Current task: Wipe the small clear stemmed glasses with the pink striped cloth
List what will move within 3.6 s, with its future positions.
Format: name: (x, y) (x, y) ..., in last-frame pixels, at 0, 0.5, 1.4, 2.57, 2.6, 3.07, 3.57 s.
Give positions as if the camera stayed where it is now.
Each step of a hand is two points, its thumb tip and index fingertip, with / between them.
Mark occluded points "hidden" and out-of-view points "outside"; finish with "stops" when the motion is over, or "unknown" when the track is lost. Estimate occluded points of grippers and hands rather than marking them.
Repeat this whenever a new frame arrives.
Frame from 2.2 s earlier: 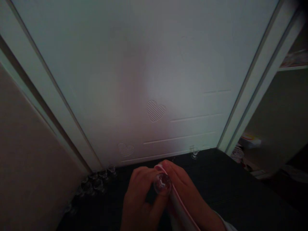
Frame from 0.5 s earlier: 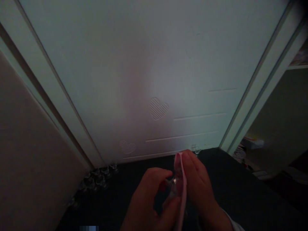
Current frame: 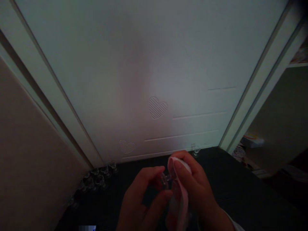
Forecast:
small clear stemmed glass: (169, 179) (169, 180) (166, 184) (162, 180) (162, 181) (163, 179) (175, 178)
pink striped cloth: (180, 194) (177, 199) (173, 214) (171, 198) (171, 199) (171, 198) (181, 191)
left hand: (166, 190)/(165, 173) (168, 190)/(169, 175) (164, 194)/(170, 176) (162, 183)/(162, 179) (162, 183)/(162, 180) (161, 178)/(162, 177) (171, 189)/(169, 177)
right hand: (173, 161)/(171, 167) (173, 159)/(173, 177) (166, 164)/(167, 178) (172, 162)/(169, 175) (172, 162)/(169, 175) (171, 161)/(168, 173) (184, 153)/(188, 158)

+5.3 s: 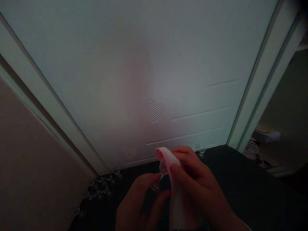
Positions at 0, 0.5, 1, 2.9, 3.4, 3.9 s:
small clear stemmed glass: (161, 175) (156, 168) (153, 167) (194, 207) outside outside
pink striped cloth: (176, 187) (166, 163) (164, 169) (207, 218) outside outside
right hand: (171, 166)/(165, 161) (165, 170)/(159, 159) (161, 163)/(158, 158) (198, 211)/(195, 200) outside outside

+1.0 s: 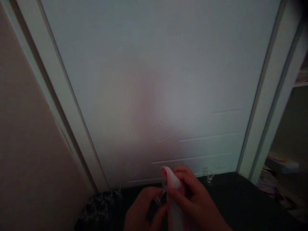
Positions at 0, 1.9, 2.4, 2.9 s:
small clear stemmed glass: (163, 191) outside outside outside
pink striped cloth: (174, 196) outside outside outside
right hand: (171, 188)/(168, 182) outside outside outside

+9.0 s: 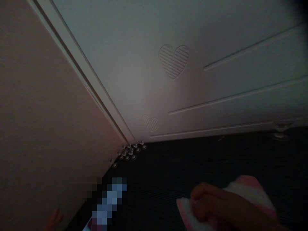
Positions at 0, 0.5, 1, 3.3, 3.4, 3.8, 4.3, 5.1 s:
small clear stemmed glass: hidden hidden (188, 181) (202, 162) (201, 163) (200, 164) (199, 170) (197, 169)
pink striped cloth: hidden hidden (208, 196) (233, 190) (224, 177) (228, 191) (227, 196) (229, 192)
smartphone with lit screen: (106, 207) (103, 203) (94, 195) stops

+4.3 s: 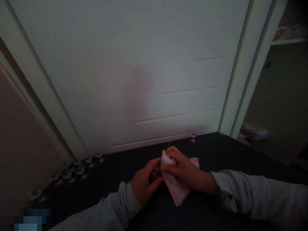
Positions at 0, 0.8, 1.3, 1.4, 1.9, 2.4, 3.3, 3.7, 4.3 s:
small clear stemmed glass: (158, 170) (157, 170) (157, 168) (157, 164) (157, 164) (157, 161) (158, 164) (160, 160) (160, 160)
pink striped cloth: (176, 184) (176, 181) (175, 184) (176, 180) (175, 182) (175, 181) (175, 180) (176, 175) (175, 175)
left hand: (163, 179)/(162, 160) (158, 177)/(161, 161) (159, 176)/(159, 161) (158, 172)/(156, 164) (151, 160)/(155, 172) (154, 161)/(154, 169) (152, 158)/(158, 171) (159, 170)/(157, 167) (161, 172)/(157, 162)
right hand: (162, 167)/(164, 166) (163, 161)/(165, 165) (162, 166)/(169, 168) (163, 161)/(167, 165) (162, 167)/(168, 167) (162, 164)/(167, 165) (163, 165)/(169, 166) (166, 154)/(167, 160) (166, 154)/(166, 159)

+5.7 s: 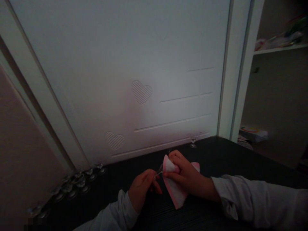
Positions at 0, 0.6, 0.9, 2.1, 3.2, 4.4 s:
pink striped cloth: (176, 186) (176, 184) (175, 185) (174, 187) (178, 195) (179, 195)
left hand: (155, 169)/(160, 179) (159, 174)/(157, 172) (158, 174)/(160, 177) (148, 167)/(155, 174) (166, 189)/(168, 186) (161, 183)/(162, 177)
right hand: (165, 173)/(167, 171) (166, 168)/(169, 172) (165, 174)/(168, 172) (166, 173)/(168, 177) (165, 174)/(158, 172) (172, 162)/(159, 159)

